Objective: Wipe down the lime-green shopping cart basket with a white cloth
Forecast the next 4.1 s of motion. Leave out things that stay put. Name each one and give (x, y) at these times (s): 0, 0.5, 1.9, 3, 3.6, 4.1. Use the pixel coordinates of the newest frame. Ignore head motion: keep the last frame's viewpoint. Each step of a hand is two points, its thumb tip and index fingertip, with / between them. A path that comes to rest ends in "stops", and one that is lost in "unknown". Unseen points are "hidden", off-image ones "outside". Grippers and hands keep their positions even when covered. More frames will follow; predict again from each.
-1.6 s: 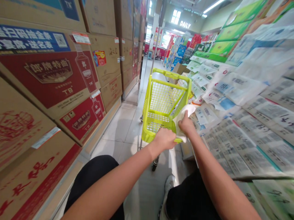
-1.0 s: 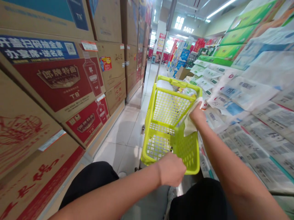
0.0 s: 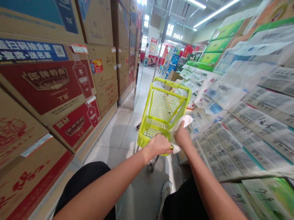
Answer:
lime-green shopping cart: (164, 116) (164, 123) (162, 124) (159, 119) (157, 118) (160, 123)
white cloth: (181, 127) (184, 113) (182, 120) (173, 121) (173, 122) (176, 121)
left hand: (172, 152)/(164, 147) (175, 167)/(167, 162) (174, 170)/(168, 167) (176, 158)/(169, 157) (168, 156)/(161, 153) (179, 164)/(174, 164)
right hand: (177, 131)/(184, 121) (184, 109)/(194, 101) (182, 115)/(184, 107) (176, 116)/(184, 110) (171, 117)/(179, 112) (179, 113)/(181, 114)

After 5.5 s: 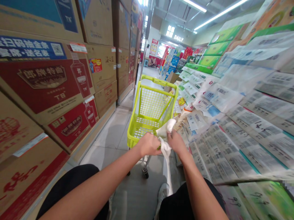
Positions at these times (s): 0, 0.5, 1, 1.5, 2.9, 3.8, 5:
lime-green shopping cart: (153, 115) (149, 119) (147, 120) (150, 119) (134, 109) (126, 110) (126, 110)
white cloth: (165, 134) (172, 128) (182, 124) (199, 145) (188, 120) (172, 110) (180, 110)
left hand: (162, 151)/(156, 145) (147, 152)/(136, 146) (159, 136)/(153, 132) (141, 119)/(135, 122) (172, 107)/(168, 116) (165, 100)/(163, 94) (168, 96)/(160, 99)
right hand: (168, 133)/(169, 134) (182, 122)/(181, 125) (197, 122)/(193, 122) (203, 125)/(200, 131) (195, 77)/(199, 89) (188, 82)/(190, 86) (220, 100)/(211, 98)

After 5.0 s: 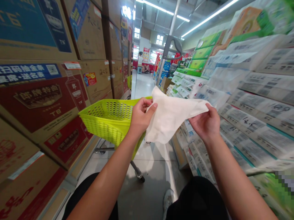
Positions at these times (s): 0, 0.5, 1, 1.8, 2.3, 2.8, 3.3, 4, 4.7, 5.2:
lime-green shopping cart: (119, 121) (120, 121) (123, 122) (146, 115) (156, 114) (164, 113) (161, 117) (153, 120) (145, 120) (147, 123)
white cloth: (169, 115) (160, 124) (164, 122) (149, 135) (161, 128) (162, 127) (177, 129) (159, 134) (152, 131) (173, 127)
left hand: (157, 104)/(150, 107) (152, 114)/(152, 108) (153, 117)/(152, 112) (128, 122)/(138, 117) (153, 134)/(153, 127) (154, 125)/(148, 118) (156, 115)/(152, 112) (132, 118)/(126, 125) (129, 118)/(125, 123) (136, 119)/(132, 124)
right hand: (203, 103)/(196, 101) (182, 110)/(184, 104) (157, 124)/(157, 124) (146, 139)/(148, 132) (172, 118)/(176, 115) (176, 118)/(177, 122) (197, 113)/(199, 112) (155, 133)/(159, 122) (148, 134)/(152, 119) (171, 118)/(178, 126)

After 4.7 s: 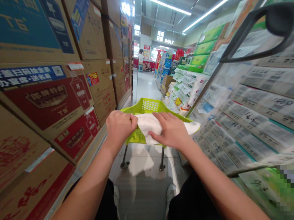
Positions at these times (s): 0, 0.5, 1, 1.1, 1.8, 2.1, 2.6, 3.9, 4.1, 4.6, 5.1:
lime-green shopping cart: (147, 117) (149, 120) (150, 120) (150, 120) (150, 121) (151, 121) (150, 121) (150, 121) (149, 120) (141, 121) (146, 116)
white cloth: (154, 127) (174, 123) (176, 120) (177, 121) (178, 129) (177, 124) (175, 124) (175, 125) (174, 119) (165, 120) (148, 125)
left hand: (131, 115)/(128, 120) (139, 116)/(135, 121) (138, 115)/(134, 119) (139, 116)/(135, 120) (140, 117)/(136, 121) (140, 116)/(136, 121) (142, 116)/(138, 120) (143, 117)/(139, 122) (142, 115)/(143, 116) (122, 111)/(132, 113) (126, 117)/(125, 112)
right hand: (150, 130)/(154, 115) (173, 115)/(179, 123) (179, 119)/(180, 123) (181, 122)/(180, 124) (178, 115)/(178, 121) (182, 123)/(180, 124) (177, 112)/(179, 118) (175, 109)/(175, 115) (181, 113)/(180, 118) (168, 115)/(164, 110) (136, 114)/(143, 119)

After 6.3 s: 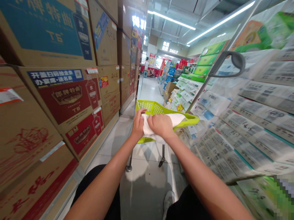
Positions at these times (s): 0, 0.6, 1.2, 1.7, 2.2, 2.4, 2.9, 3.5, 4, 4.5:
white cloth: (162, 125) (162, 126) (163, 125) (165, 125) (160, 126) (162, 126) (170, 126) (163, 131) (166, 123) (164, 131)
left hand: (142, 117)/(147, 112) (147, 118)/(152, 116) (149, 120)/(150, 118) (150, 119)/(152, 119) (145, 117)/(149, 117) unknown

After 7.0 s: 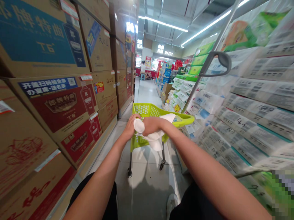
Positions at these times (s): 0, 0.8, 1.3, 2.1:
lime-green shopping cart: (153, 123) (153, 124) (151, 127) (144, 125)
white cloth: (154, 131) (156, 126) (163, 121) (169, 117)
left hand: (136, 118)/(140, 120) (137, 121)/(138, 122) (137, 120)/(139, 125) (128, 120)/(134, 119)
right hand: (145, 136)/(144, 130) (143, 130)/(142, 127) (173, 118)/(164, 119) (168, 113)/(167, 120)

